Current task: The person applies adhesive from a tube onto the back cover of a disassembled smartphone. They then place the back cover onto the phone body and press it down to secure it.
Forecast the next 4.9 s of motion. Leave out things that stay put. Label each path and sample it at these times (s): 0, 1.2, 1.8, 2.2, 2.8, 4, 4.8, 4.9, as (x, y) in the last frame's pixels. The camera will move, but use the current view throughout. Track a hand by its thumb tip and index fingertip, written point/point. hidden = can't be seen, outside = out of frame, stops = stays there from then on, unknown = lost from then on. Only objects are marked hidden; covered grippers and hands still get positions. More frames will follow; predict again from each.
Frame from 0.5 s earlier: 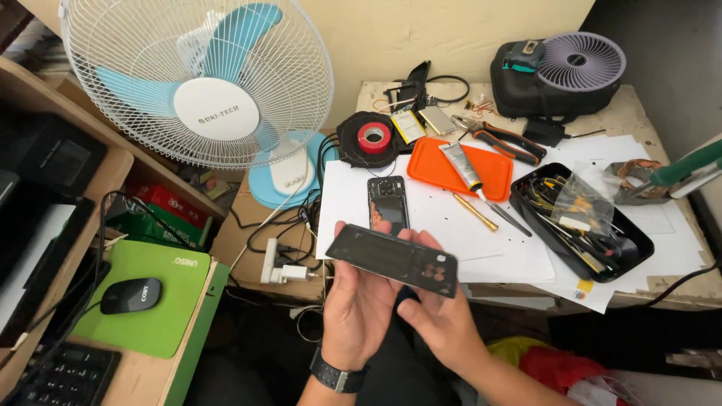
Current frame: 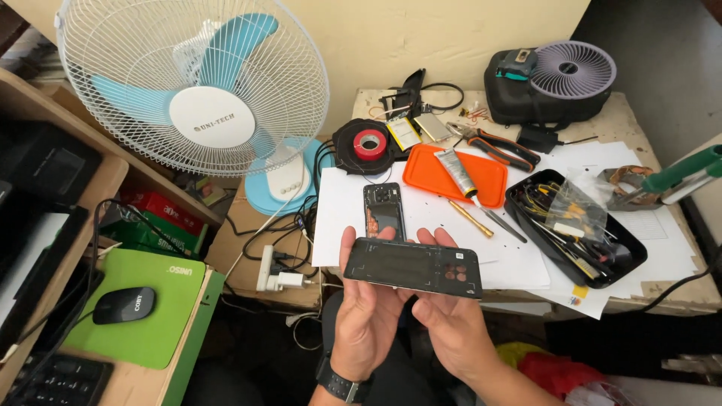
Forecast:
dark phone back cover: (413, 267) (427, 201) (433, 213) (468, 236) (364, 285) (276, 335) stops
black smartphone body: (385, 217) (385, 217) (389, 218) (338, 267) (221, 370) (187, 395) stops
left hand: (365, 282)/(350, 231) (367, 205)/(347, 210) (385, 228)/(371, 212) (336, 264)/(331, 264) (295, 333)/(282, 312) (222, 362)/(263, 305) stops
right hand: (419, 303)/(439, 237) (436, 191)/(424, 189) (449, 202)/(426, 195) (499, 220)/(443, 219) (375, 291)/(356, 263) (287, 357)/(281, 316) stops

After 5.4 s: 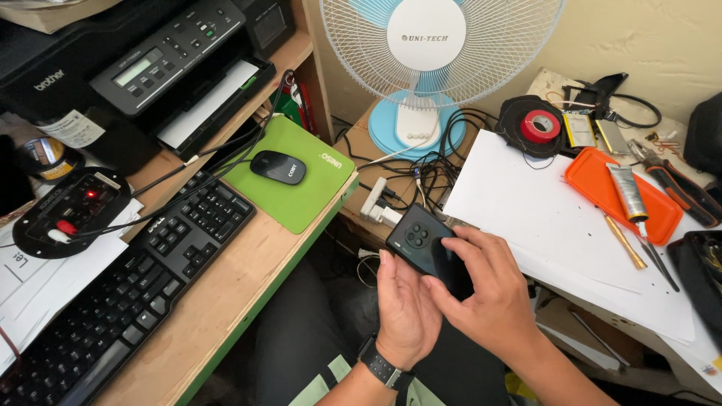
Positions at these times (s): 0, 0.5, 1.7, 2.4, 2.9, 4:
dark phone back cover: (433, 253) (433, 253) (432, 253) (455, 287) (447, 283) (440, 274)
black smartphone body: (431, 256) (431, 257) (431, 255) (455, 287) (447, 283) (440, 274)
left hand: (383, 251)/(427, 218) (384, 250)/(425, 218) (407, 249)/(421, 233) (434, 264)/(443, 242) (435, 260)/(444, 238) (429, 252)/(433, 233)
right hand: (431, 274)/(447, 240) (430, 275)/(445, 240) (426, 278)/(443, 240) (453, 235)/(445, 237) (454, 236)/(443, 230) (467, 281)/(464, 304)

